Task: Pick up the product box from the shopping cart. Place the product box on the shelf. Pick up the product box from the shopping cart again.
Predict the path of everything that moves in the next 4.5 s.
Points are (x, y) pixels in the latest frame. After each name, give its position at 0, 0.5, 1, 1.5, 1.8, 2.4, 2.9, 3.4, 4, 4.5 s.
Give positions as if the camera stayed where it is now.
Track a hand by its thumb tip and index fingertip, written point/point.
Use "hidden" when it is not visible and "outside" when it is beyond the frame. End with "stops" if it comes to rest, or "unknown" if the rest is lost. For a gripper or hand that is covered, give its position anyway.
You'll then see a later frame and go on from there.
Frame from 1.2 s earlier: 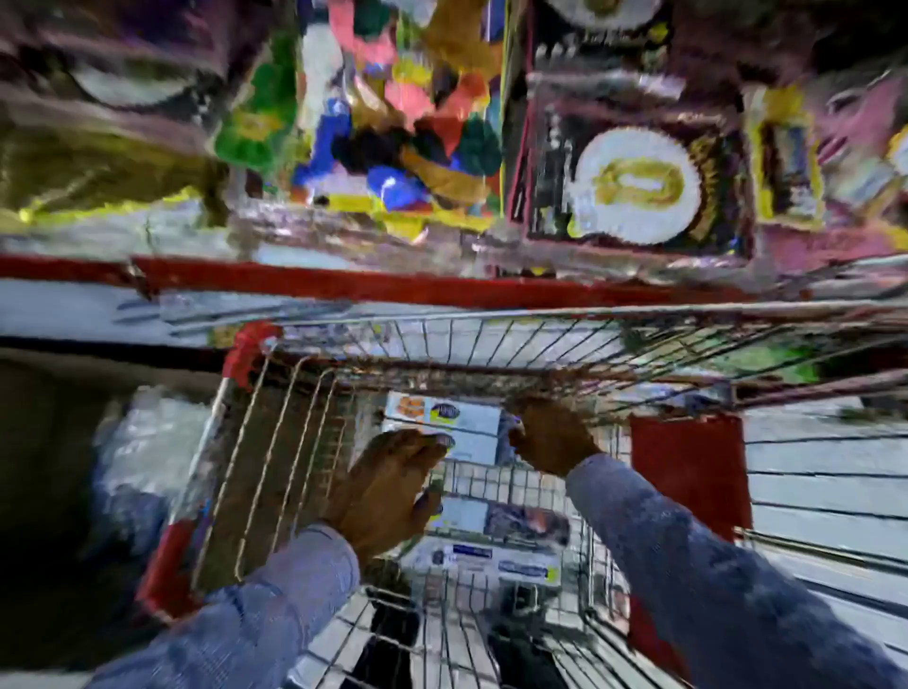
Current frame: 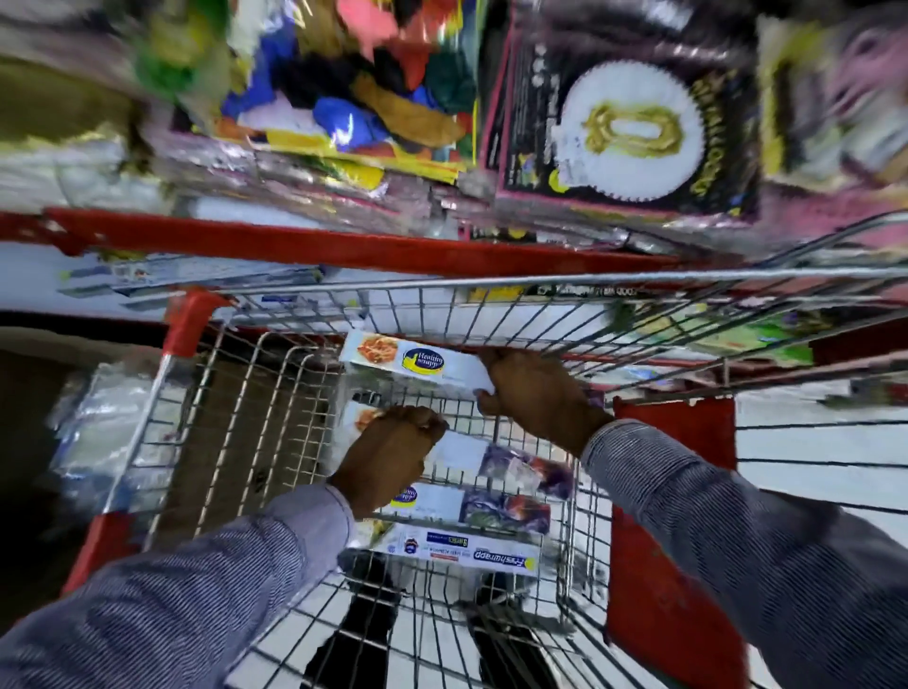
light blue Healthy Wrapp box: (454, 453) (479, 372) hidden hidden hidden hidden hidden hidden hidden hidden
left hand: (389, 489)/(428, 443) (297, 538)/(385, 208) unknown

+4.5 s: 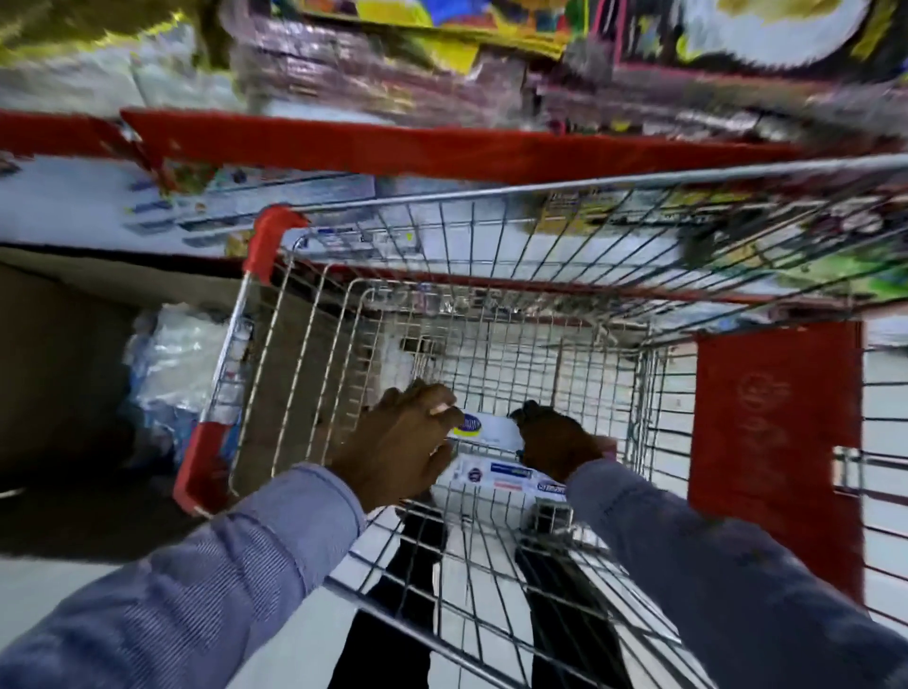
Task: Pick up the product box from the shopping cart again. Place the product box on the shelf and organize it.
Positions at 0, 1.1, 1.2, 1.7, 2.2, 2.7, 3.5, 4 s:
white Freshwrapp foil box: (490, 477) (670, 252) hidden hidden hidden hidden hidden hidden
left hand: (448, 441)/(456, 419) (566, 361)/(601, 144) unknown

